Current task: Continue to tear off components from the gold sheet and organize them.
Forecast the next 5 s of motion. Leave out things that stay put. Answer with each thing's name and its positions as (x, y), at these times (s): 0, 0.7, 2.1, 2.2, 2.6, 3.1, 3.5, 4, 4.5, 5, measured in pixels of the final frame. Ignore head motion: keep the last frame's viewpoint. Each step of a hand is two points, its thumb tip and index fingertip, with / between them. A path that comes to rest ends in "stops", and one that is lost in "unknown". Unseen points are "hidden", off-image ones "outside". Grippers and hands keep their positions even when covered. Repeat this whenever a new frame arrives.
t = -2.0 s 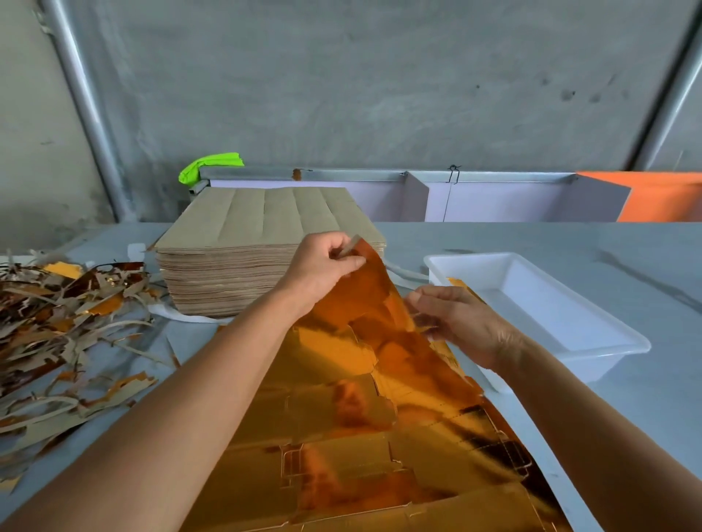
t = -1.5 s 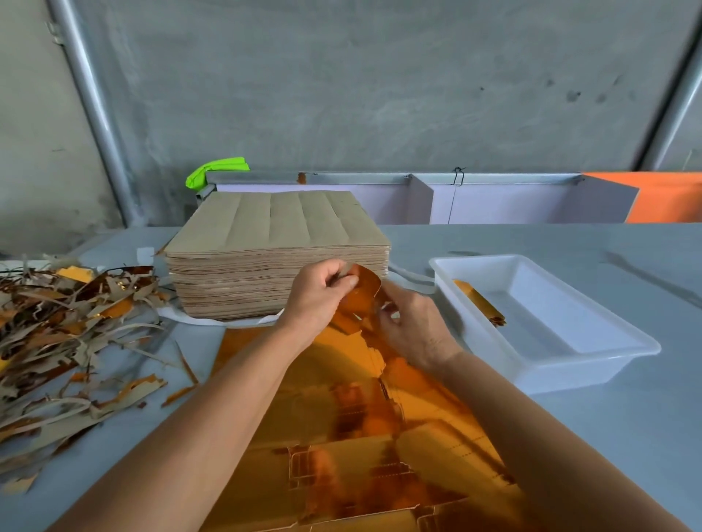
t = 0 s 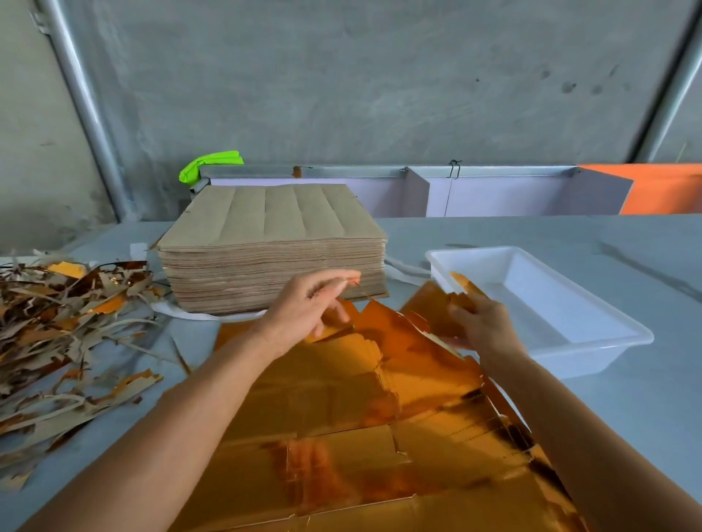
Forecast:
large gold die-cut sheet: (367, 433) (381, 430) (359, 434) (357, 432) (367, 433) (361, 436) (342, 427) (335, 425) (339, 424) (320, 417)
bunch of gold cut-out pieces: (434, 309) (437, 322) (444, 295) (426, 296) (407, 289) (441, 262) (349, 316) (336, 325) (335, 318) (374, 287)
left hand: (342, 283)/(361, 274) (382, 293)/(372, 298) (315, 318)/(290, 284) (324, 316)/(300, 272) (381, 341)/(374, 324) (358, 341)/(371, 334) (321, 336)/(320, 296) (313, 314)/(308, 314) (328, 297)/(315, 322) (282, 303)/(285, 308)
right hand: (448, 309)/(446, 303) (416, 330)/(402, 331) (475, 287)/(469, 292) (457, 283)/(452, 289) (433, 268)/(427, 276) (471, 251)/(460, 252) (361, 302)/(357, 304) (335, 312)/(329, 309) (339, 320)/(337, 331) (368, 295)/(369, 293)

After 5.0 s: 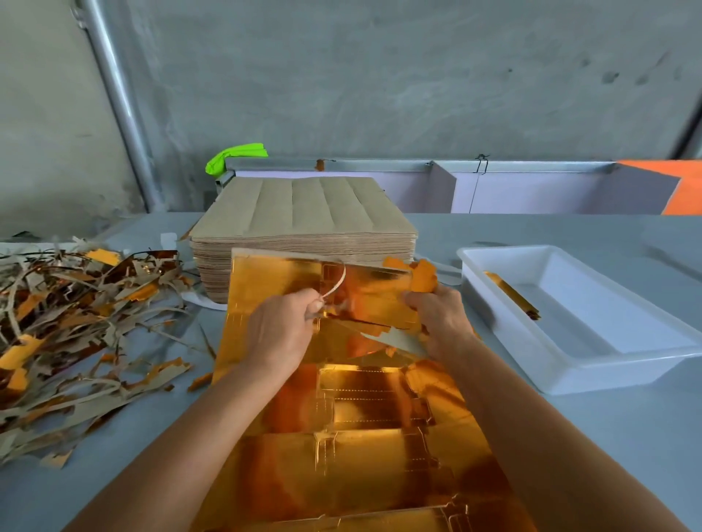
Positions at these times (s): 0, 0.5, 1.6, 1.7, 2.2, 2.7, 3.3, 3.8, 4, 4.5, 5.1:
large gold die-cut sheet: (351, 417) (357, 422) (356, 435) (355, 435) (346, 441) (336, 437) (328, 438) (327, 439) (321, 440) (320, 424) (352, 440)
bunch of gold cut-out pieces: (408, 285) (384, 286) (383, 281) (377, 278) (425, 278) (323, 295) (330, 297) (338, 285) (357, 274) (376, 281) (451, 256)
left hand: (314, 298)/(317, 303) (329, 262)/(304, 253) (328, 291)/(335, 301) (327, 287)/(334, 297) (302, 322)/(315, 299) (295, 301)/(296, 300) (289, 297)/(292, 288) (291, 287)/(302, 267) (250, 270)/(263, 251) (190, 255)/(209, 251) (176, 312)/(187, 308)
right hand: (402, 293)/(402, 291) (406, 275)/(395, 262) (376, 276)/(377, 266) (372, 277)/(376, 265) (422, 268)/(431, 264) (325, 301)/(321, 292) (337, 298)/(328, 308) (331, 310)/(328, 308) (340, 302)/(341, 292) (360, 313)/(365, 301) (457, 281)/(462, 279)

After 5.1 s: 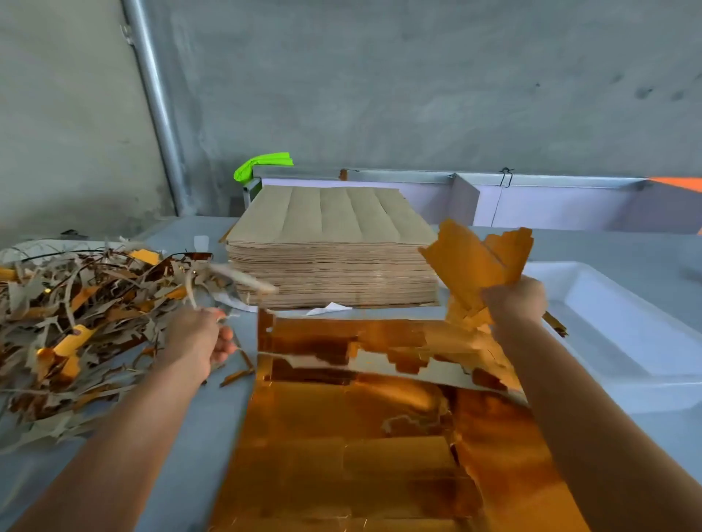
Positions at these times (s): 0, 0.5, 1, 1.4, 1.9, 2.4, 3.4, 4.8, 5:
large gold die-cut sheet: (378, 444) (365, 443) (365, 443) (365, 443) (392, 467) (430, 474) (443, 475) (437, 487) (442, 488)
bunch of gold cut-out pieces: (479, 269) (383, 287) (379, 311) (394, 306) (481, 320) (479, 317) (515, 333) (546, 362) (546, 340)
left hand: (214, 310)/(225, 308) (339, 285)/(330, 300) (352, 297)/(339, 309) (364, 295)/(349, 310) (291, 355)/(296, 345) (480, 380)/(476, 347) (447, 352)/(455, 343) (499, 429)/(502, 333) (523, 416)/(558, 366)
right hand: (484, 294)/(490, 292) (381, 308)/(390, 292) (389, 287)/(374, 300) (390, 297)/(392, 294) (479, 325)/(486, 323) (475, 332)/(477, 332) (523, 348)/(493, 358) (553, 373)/(544, 382) (530, 360)/(519, 373)

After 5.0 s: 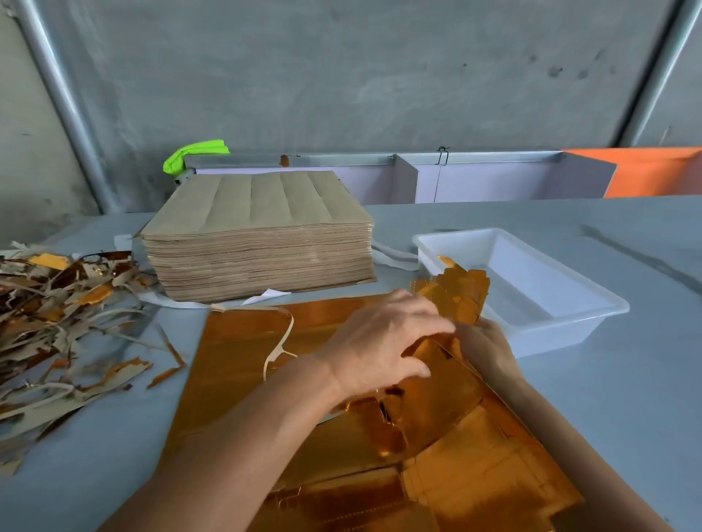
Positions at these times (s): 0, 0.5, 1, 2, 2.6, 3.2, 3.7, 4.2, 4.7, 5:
large gold die-cut sheet: (362, 444) (311, 431) (360, 442) (341, 447) (333, 449) (321, 458) (331, 459) (336, 452) (325, 450) (313, 450)
bunch of gold cut-out pieces: (455, 298) (518, 302) (477, 305) (457, 312) (527, 336) (486, 325) (534, 314) (481, 321) (482, 335) (462, 323)
left hand: (432, 368)/(459, 319) (357, 294)/(360, 305) (417, 316)/(421, 316) (430, 307)/(428, 301) (366, 285)/(399, 273) (436, 426)/(443, 415) (421, 365)/(421, 376) (448, 303)/(421, 299) (420, 313)/(415, 299) (428, 311)/(426, 302)
right hand: (443, 319)/(434, 332) (526, 307)/(529, 299) (465, 330)/(466, 343) (439, 328)/(437, 340) (514, 329)/(522, 330) (495, 312)/(495, 318) (540, 302)/(544, 297) (477, 318)/(467, 309) (469, 325)/(449, 326) (447, 321)/(429, 330)

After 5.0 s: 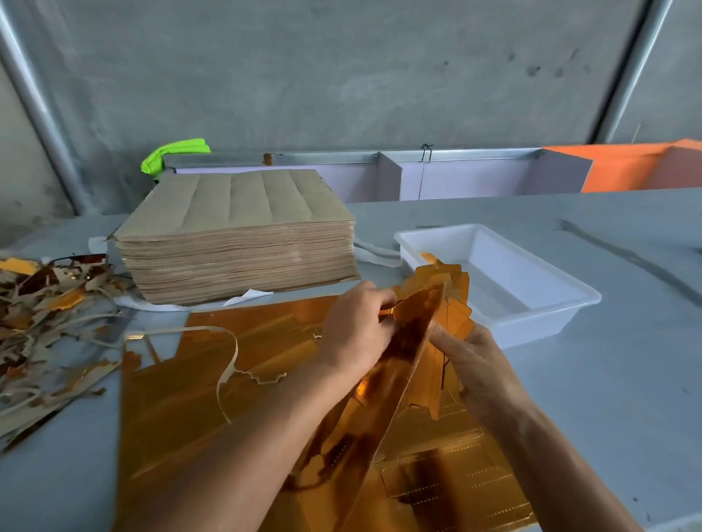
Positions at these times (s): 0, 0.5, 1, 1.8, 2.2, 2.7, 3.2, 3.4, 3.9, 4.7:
large gold die-cut sheet: (291, 450) (291, 450) (285, 449) (271, 452) (265, 452) (267, 446) (267, 450) (270, 446) (273, 446) (276, 438)
bunch of gold cut-out pieces: (439, 318) (444, 314) (434, 323) (420, 326) (413, 326) (463, 322) (453, 351) (445, 354) (412, 344) (403, 327)
left hand: (406, 306)/(404, 298) (389, 301)/(390, 294) (415, 314)/(406, 269) (413, 345)/(408, 338) (416, 356)/(418, 351) (444, 452)/(459, 454) (468, 420)/(446, 439) (382, 352)/(364, 329) (375, 336)/(376, 336) (398, 312)/(390, 313)
right hand: (424, 316)/(407, 326) (420, 313)/(406, 324) (422, 314)/(406, 323) (407, 319)/(393, 343) (406, 319)/(402, 360) (475, 316)/(467, 331) (454, 348)/(446, 362) (443, 342)/(431, 359) (402, 340)/(408, 347) (397, 332)/(393, 318)

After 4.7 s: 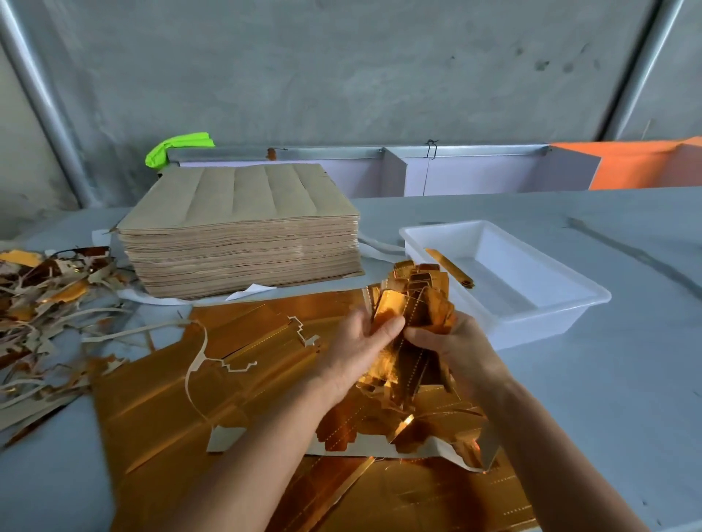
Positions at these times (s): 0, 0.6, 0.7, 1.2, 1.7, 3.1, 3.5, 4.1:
bunch of gold cut-out pieces: (408, 324) (382, 318) (389, 334) (417, 300) (402, 326) (374, 308) (375, 328) (383, 304)
left hand: (404, 309)/(395, 309) (377, 321)/(372, 326) (380, 339)/(377, 331) (365, 342)/(371, 344) (267, 316)/(239, 319) (355, 322)/(338, 313) (373, 332)/(369, 314) (363, 300)/(374, 293)
right hand: (402, 329)/(399, 314) (396, 317)/(391, 307) (390, 326)/(390, 313) (422, 306)/(421, 294) (408, 324)/(411, 308) (385, 327)/(379, 317) (375, 331)/(368, 311) (395, 303)/(390, 296)

